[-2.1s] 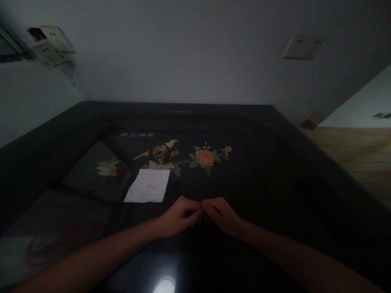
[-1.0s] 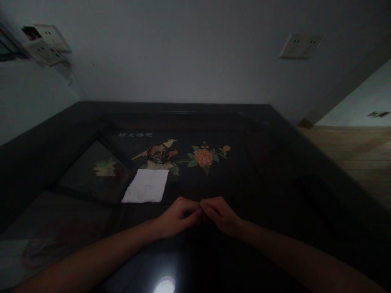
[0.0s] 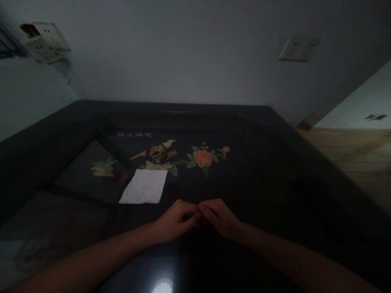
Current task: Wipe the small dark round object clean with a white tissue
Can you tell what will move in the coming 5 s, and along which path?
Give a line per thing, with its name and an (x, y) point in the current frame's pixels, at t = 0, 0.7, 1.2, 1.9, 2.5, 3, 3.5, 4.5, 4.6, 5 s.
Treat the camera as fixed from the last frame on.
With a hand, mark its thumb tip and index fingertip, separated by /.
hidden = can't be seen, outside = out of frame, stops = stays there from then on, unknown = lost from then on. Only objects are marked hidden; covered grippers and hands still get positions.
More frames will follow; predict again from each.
left hand: (201, 215)/(196, 229) (201, 216)/(195, 229) (202, 216)/(197, 229) (201, 216)/(196, 229) (201, 216)/(197, 229) (202, 215)/(197, 229) (202, 214)/(197, 229) (203, 212)/(200, 225) (203, 212)/(200, 224) (201, 208)/(196, 221)
right hand: (198, 205)/(207, 222) (198, 205)/(207, 221) (197, 205)/(205, 222) (198, 206)/(207, 222) (198, 207)/(206, 222) (198, 206)/(205, 223) (197, 205)/(205, 222) (198, 204)/(202, 218) (198, 204)/(202, 219) (198, 200)/(200, 213)

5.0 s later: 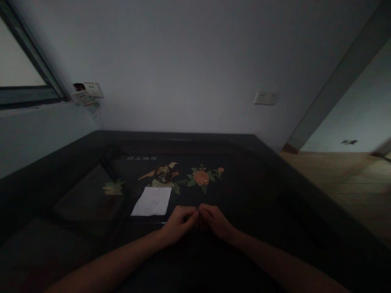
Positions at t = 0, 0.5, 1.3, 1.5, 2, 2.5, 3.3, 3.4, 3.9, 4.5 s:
small round dark glass ashtray: (163, 174) (163, 174) (163, 173) (164, 174) (182, 183) (190, 191) (188, 188) (189, 188) (190, 191) (190, 191)
white tissue: (153, 201) (153, 201) (169, 202) (188, 198) (200, 198) (206, 203) (214, 176) (208, 179) (196, 189) (198, 185)
left hand: (201, 214)/(196, 228) (155, 167)/(155, 161) (166, 179)/(161, 166) (168, 180)/(163, 167) (185, 189)/(180, 173) (191, 200)/(187, 178) (192, 198)/(187, 178) (192, 198)/(188, 179) (192, 202)/(192, 180) (192, 201)/(193, 180)
right hand: (198, 207)/(200, 222) (178, 203)/(175, 201) (175, 216)/(171, 203) (194, 212)/(188, 199) (204, 199)/(206, 185) (210, 202)/(210, 194) (220, 175)/(211, 167) (215, 179)/(204, 171) (199, 199)/(191, 199) (196, 199)/(190, 193)

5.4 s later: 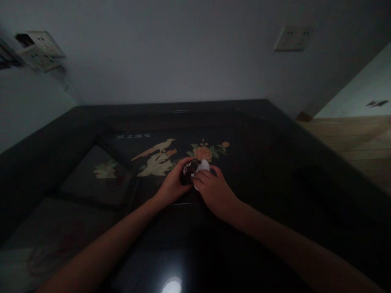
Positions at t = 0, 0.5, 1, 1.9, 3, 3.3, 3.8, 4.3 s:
white tissue: (202, 172) (197, 174) (193, 187) (195, 183) (196, 181) stops
right hand: (197, 184)/(190, 181) (196, 186)/(191, 179) (193, 185)/(187, 174) (195, 188)/(189, 181) (194, 192)/(189, 181) (204, 182)/(192, 185) (202, 182)/(188, 177) (202, 175)/(192, 167)

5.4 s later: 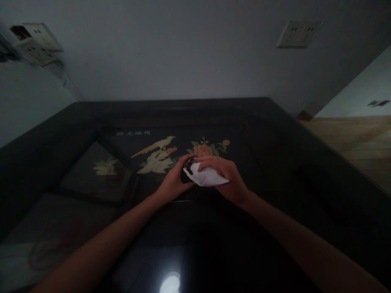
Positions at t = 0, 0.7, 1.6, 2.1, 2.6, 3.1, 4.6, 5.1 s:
white tissue: (206, 176) (201, 183) (197, 182) (196, 183) (202, 173) (199, 176) (198, 172) (200, 171)
right hand: (203, 173)/(198, 173) (201, 176)/(195, 174) (200, 181)/(193, 177) (195, 182)/(189, 176) (194, 183)/(191, 173) (195, 176)/(188, 171) (195, 182)/(188, 176) (198, 180)/(190, 176)

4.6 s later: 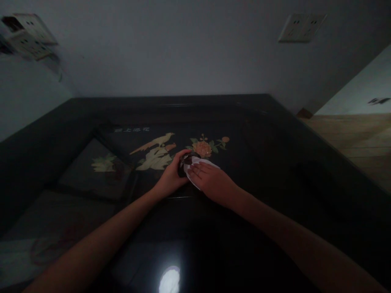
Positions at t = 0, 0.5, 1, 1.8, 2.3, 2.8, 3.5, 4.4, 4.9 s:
right hand: (194, 178)/(186, 172) (196, 177)/(189, 173) (198, 178)/(188, 174) (204, 171)/(190, 171) (200, 175)/(188, 171) (194, 181)/(183, 171) (194, 181)/(189, 172) (196, 180)/(190, 171) (193, 178)/(189, 180)

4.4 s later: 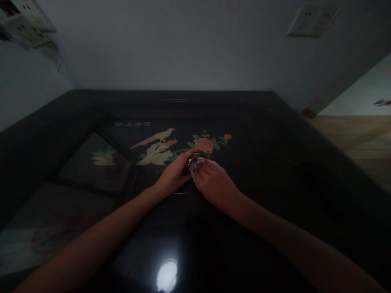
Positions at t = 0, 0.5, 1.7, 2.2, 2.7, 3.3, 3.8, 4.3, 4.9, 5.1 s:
right hand: (197, 176)/(191, 167) (195, 174)/(190, 176) (195, 177)/(189, 173) (197, 177)/(188, 168) (193, 178)/(188, 174) (198, 177)/(188, 170) (194, 177)/(189, 176) (198, 176)/(189, 169) (196, 179)/(189, 173) (197, 177)/(189, 168)

